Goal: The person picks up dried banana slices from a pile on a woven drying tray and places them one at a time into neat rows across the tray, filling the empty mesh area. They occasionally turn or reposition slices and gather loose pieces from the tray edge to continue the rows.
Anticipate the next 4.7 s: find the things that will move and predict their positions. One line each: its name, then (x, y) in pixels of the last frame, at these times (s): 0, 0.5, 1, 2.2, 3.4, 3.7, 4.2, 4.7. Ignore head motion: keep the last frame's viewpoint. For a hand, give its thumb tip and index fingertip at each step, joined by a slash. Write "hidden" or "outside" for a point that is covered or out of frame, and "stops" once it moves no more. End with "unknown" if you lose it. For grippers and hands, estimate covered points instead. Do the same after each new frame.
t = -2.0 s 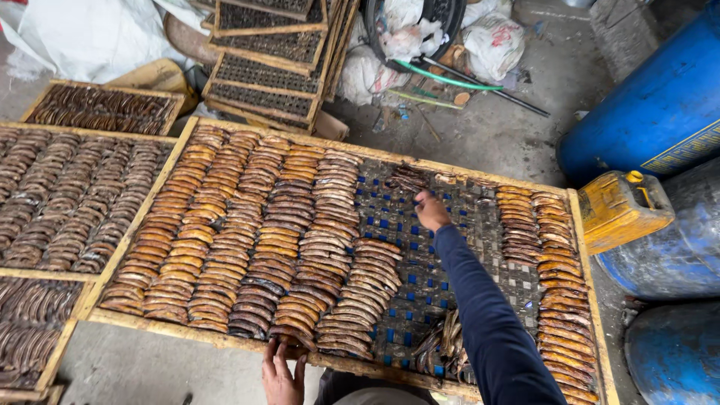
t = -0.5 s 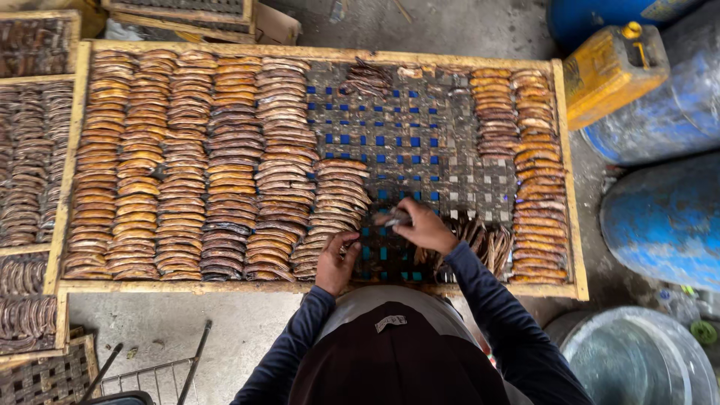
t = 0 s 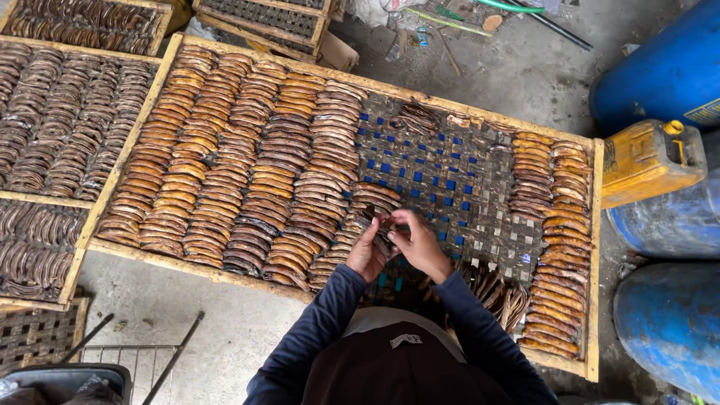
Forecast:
handful of dark dried banana slices: (379, 224) (372, 224) (364, 227) (357, 175) (344, 175) (338, 174) (332, 182) (360, 171)
brown dried banana slice: hidden hidden (386, 215) (385, 192) (377, 200) stops
left hand: (373, 216)/(390, 214) (379, 224)/(383, 224) (375, 227)/(374, 222) (367, 179)/(353, 161) (368, 185)/(365, 171) (359, 180)/(357, 171) (350, 182)/(348, 175) (367, 176)/(367, 157)
right hand: (391, 233)/(394, 213) (387, 224)/(386, 211) (396, 201)/(393, 195) (399, 194)/(401, 191) (370, 177)/(370, 175) (378, 175)/(375, 173) (378, 178)/(376, 175) (381, 183)/(381, 176)

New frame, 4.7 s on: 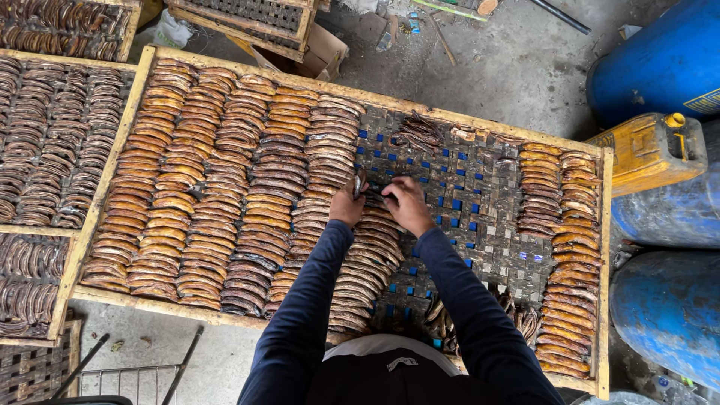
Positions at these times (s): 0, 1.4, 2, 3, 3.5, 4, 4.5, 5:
handful of dark dried banana slices: (359, 186) (350, 190) (349, 197) (365, 176) (350, 172) (354, 194) (366, 185) (348, 161)
left hand: (366, 191)/(366, 171) (363, 192)/(358, 183) (345, 178)/(363, 181) (370, 175)/(372, 162) (373, 178)/(368, 167) (360, 162)/(374, 174) (363, 160)/(377, 155) (371, 162)/(370, 157)
right hand: (381, 197)/(382, 190) (392, 196)/(380, 182) (365, 185)/(369, 166) (384, 181)/(377, 170) (388, 181)/(384, 172) (371, 171)/(371, 165) (372, 170)/(371, 166) (384, 168)/(382, 159)

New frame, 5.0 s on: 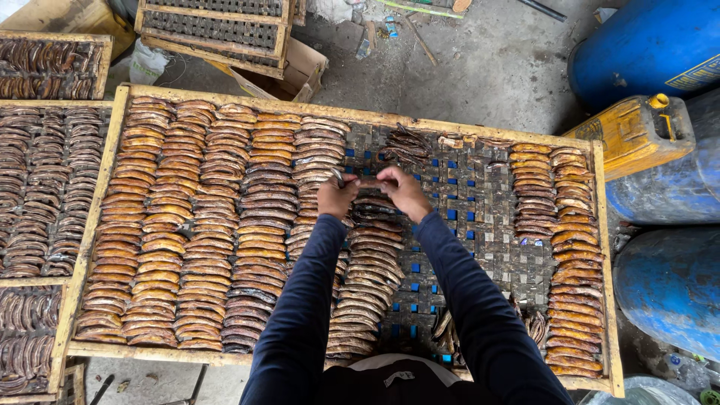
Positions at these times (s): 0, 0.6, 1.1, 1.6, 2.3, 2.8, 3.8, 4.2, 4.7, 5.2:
small pile of dark banana slices: (406, 146) (406, 146) (406, 146) (406, 146) (399, 147) (394, 155) (518, 261) (524, 283) stops
reddish dried banana slice: (369, 182) (373, 197) hidden hidden hidden hidden hidden hidden hidden hidden
dark dried banana slice: hidden hidden (360, 189) (368, 183) (374, 187) stops
left hand: (362, 176)/(359, 171) (363, 186)/(357, 178) (350, 175)/(354, 169) (353, 186)/(349, 180) (339, 257)/(340, 250) (303, 290)/(303, 283) (335, 317)/(337, 307) (314, 334)/(314, 324) (302, 320)/(303, 312) (392, 321)/(396, 309)
right hand: (375, 181)/(372, 172) (384, 186)/(388, 179) (365, 192)/(369, 177) (377, 183)/(381, 178) (392, 165)/(411, 125) (392, 165)/(401, 141) (499, 235)/(510, 222) (368, 167)/(362, 151) (442, 198)/(444, 187) (475, 280)/(478, 264)

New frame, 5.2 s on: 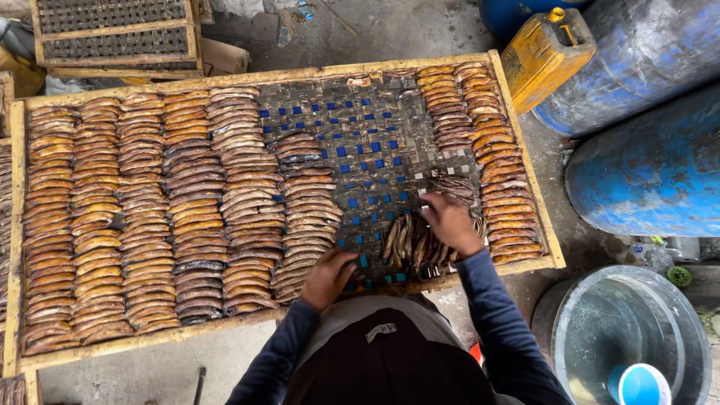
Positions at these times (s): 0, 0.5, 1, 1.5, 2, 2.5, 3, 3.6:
bunch of brown dried banana slices: (404, 241) (399, 238) (414, 233) (415, 234) (412, 233) (384, 245) (329, 240) (273, 234)
pale brown dried banana slice: hidden hidden hidden hidden hidden (393, 229) (368, 221) (295, 138)
left hand: (353, 267)/(355, 255) (414, 251)/(394, 217) (429, 244)/(399, 216) (409, 241)/(393, 222) (414, 240)/(394, 220) (375, 237)/(386, 231) (337, 232)/(342, 229) (290, 234)/(293, 233)
right hand: (424, 211)/(425, 197) (392, 231)/(394, 217) (407, 225)/(401, 209) (420, 226)/(412, 213) (424, 223)/(420, 208) (412, 220)/(409, 205) (377, 213)/(374, 203) (296, 126)/(292, 119)

